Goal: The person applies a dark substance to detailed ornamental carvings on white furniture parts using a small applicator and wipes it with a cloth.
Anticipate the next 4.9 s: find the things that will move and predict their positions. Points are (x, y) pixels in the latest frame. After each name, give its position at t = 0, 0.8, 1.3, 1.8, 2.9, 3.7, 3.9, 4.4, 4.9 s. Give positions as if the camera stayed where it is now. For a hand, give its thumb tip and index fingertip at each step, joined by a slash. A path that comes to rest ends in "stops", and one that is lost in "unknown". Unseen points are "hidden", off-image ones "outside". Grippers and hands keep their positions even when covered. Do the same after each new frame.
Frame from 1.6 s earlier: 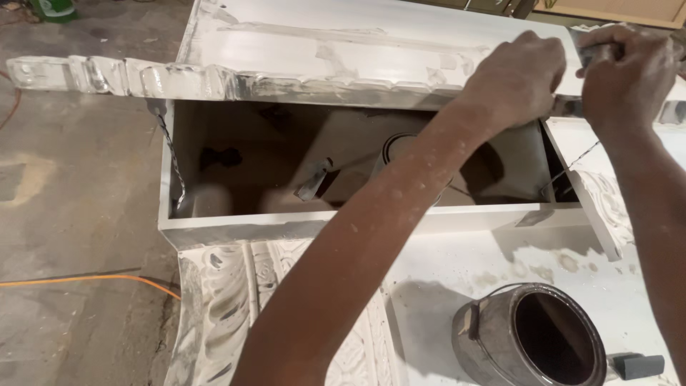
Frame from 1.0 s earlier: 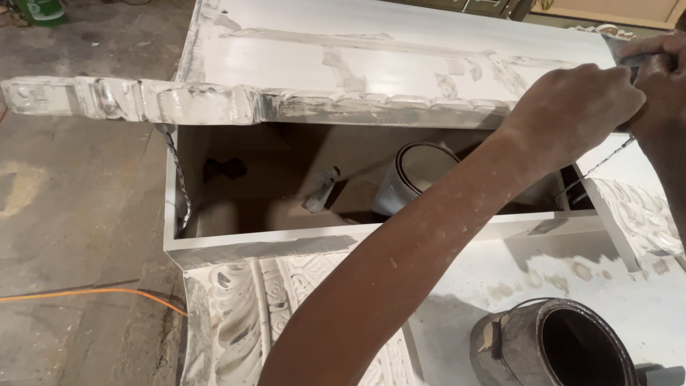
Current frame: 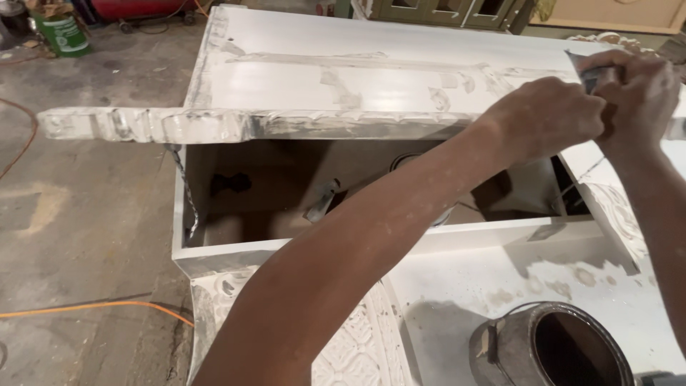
folded dark sandpaper: (592, 73) (577, 75) (581, 75) (576, 76) stops
left hand: (565, 116)/(559, 115) (536, 129)/(534, 128) (550, 119)/(550, 117) (539, 132)/(533, 128) (543, 136)/(543, 120) (538, 141)/(540, 119) (532, 132)/(523, 129) (539, 130)/(535, 124) (538, 128)/(532, 123)
right hand: (616, 73)/(595, 75) (595, 78)/(572, 69) (603, 75)/(582, 75) (595, 74)/(577, 72) (598, 70)/(575, 71) (597, 68)/(573, 69) (600, 74)/(576, 76) stops

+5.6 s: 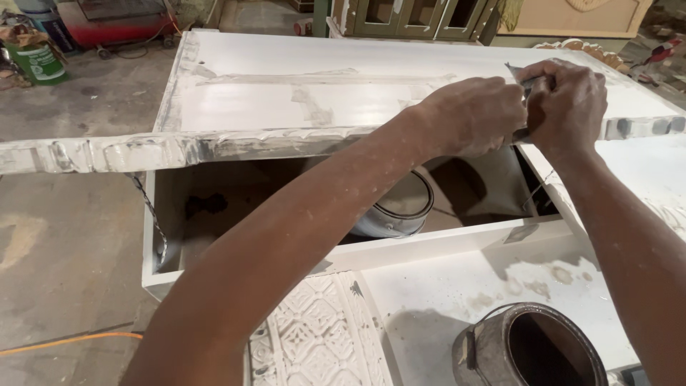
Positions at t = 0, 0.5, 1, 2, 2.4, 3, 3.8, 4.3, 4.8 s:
folded dark sandpaper: (525, 85) (520, 89) (538, 82) (488, 161) (492, 148) (524, 196) (503, 128) (505, 137) (541, 373)
white carved hinged lid: (332, 142) (331, 144) (338, 148) (309, 164) (299, 165) (306, 160) (304, 160) (308, 155) (317, 161)
left hand: (497, 138)/(492, 129) (491, 135)/(487, 125) (497, 126)/(493, 118) (468, 133)/(422, 130) (464, 135)/(416, 127) (456, 129)/(422, 144) (457, 132)/(421, 143) (454, 129)/(419, 140) (441, 131)/(409, 150)
right hand: (550, 79)/(525, 80) (540, 84)/(519, 88) (555, 93)/(532, 80) (483, 181)/(493, 134) (492, 166)/(501, 126) (521, 231)/(512, 187) (499, 176)/(510, 128) (499, 183)/(499, 137) (515, 367)/(511, 374)

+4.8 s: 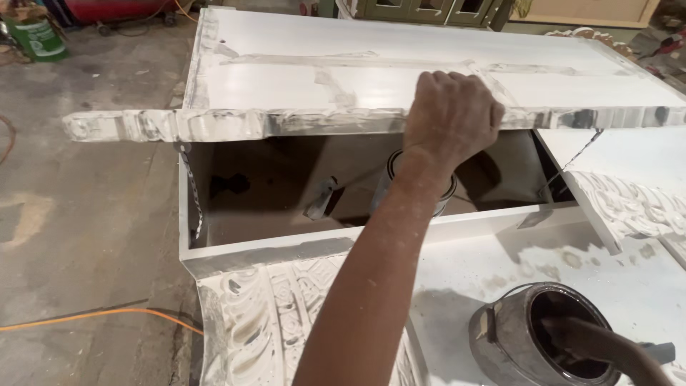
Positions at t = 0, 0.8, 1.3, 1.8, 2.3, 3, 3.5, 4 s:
folded dark sandpaper: (557, 335) (570, 369) (536, 175) (515, 196) (477, 291) (455, 292) (468, 307) (490, 289)
white carved hinged lid: (375, 121) (431, 138) (426, 145) (405, 148) (398, 194) (368, 243) stops
left hand: (492, 95)/(457, 115) (472, 161)/(436, 125) (420, 168)/(423, 158) (399, 192)/(406, 176) (389, 260)/(395, 238) (395, 304)/(396, 255) (397, 313)/(403, 264) (392, 316)/(397, 265)
right hand: (533, 330)/(527, 336) (572, 367)/(544, 333) (519, 218)/(519, 195) (485, 226)/(492, 215) (465, 324)/(472, 311) (508, 294)/(469, 314) (515, 323)/(464, 320) (533, 307)/(487, 296)

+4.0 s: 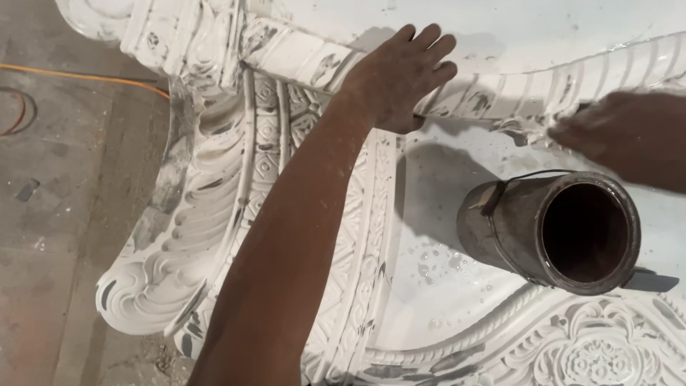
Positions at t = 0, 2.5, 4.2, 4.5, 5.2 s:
folded dark sandpaper: (560, 124) (497, 132) (589, 147) (496, 135) (514, 143)
right hand: (603, 157)/(550, 132) (552, 148)/(501, 138) (564, 155)/(520, 144) (574, 153)/(518, 141) (569, 167)/(533, 144)

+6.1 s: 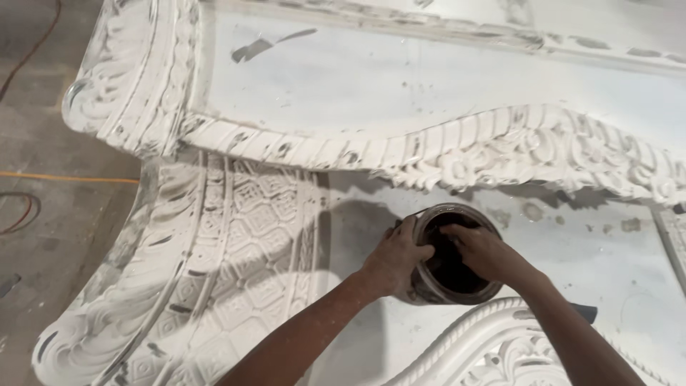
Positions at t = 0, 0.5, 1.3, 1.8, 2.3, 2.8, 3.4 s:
folded dark sandpaper: (445, 244) (544, 247) (603, 307) (401, 226) (367, 220) (378, 212) (402, 203)
open dark metal can with wire handle: (450, 255) (540, 242) (550, 235) (503, 244) stops
left hand: (415, 289)/(429, 256) (523, 278)/(534, 251) (539, 273)/(539, 247) (383, 156)/(387, 141) (373, 145)/(368, 127) (372, 144)/(366, 129) (370, 139)/(363, 127)
right hand: (460, 247)/(448, 238) (566, 282)/(548, 257) (603, 336)/(603, 288) (404, 232)/(410, 211) (365, 233)/(377, 209) (374, 220)/(395, 203) (426, 211)/(403, 199)

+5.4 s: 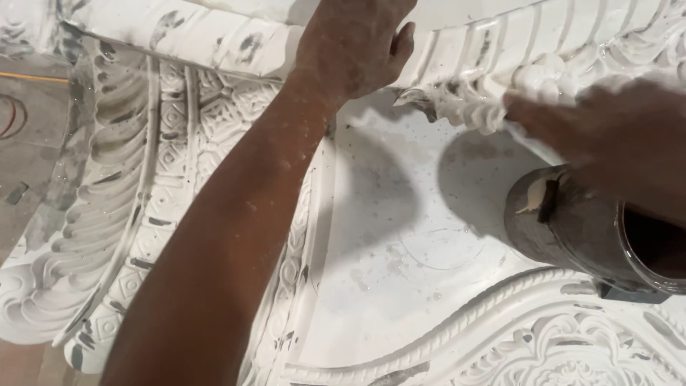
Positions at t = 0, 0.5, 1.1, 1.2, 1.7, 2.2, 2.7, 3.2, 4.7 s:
folded dark sandpaper: hidden (462, 137) (526, 38) (514, 65) (467, 139) (490, 178) (500, 163) (518, 95) (550, 119)
left hand: (409, 27)/(398, 3) (412, 24)/outside (407, 26)/(397, 3) (406, 24)/outside (408, 22)/outside (412, 33)/(408, 6) (413, 32)/(404, 11) (409, 3)/outside (414, 23)/(410, 6)
right hand: (558, 160)/(499, 133) (546, 197)/(497, 157) (580, 127)/(532, 68) (556, 119)/(540, 66) (447, 146)/(482, 124) (468, 195)/(500, 164) (511, 161)/(502, 152) (491, 104)/(483, 117) (613, 165)/(575, 148)

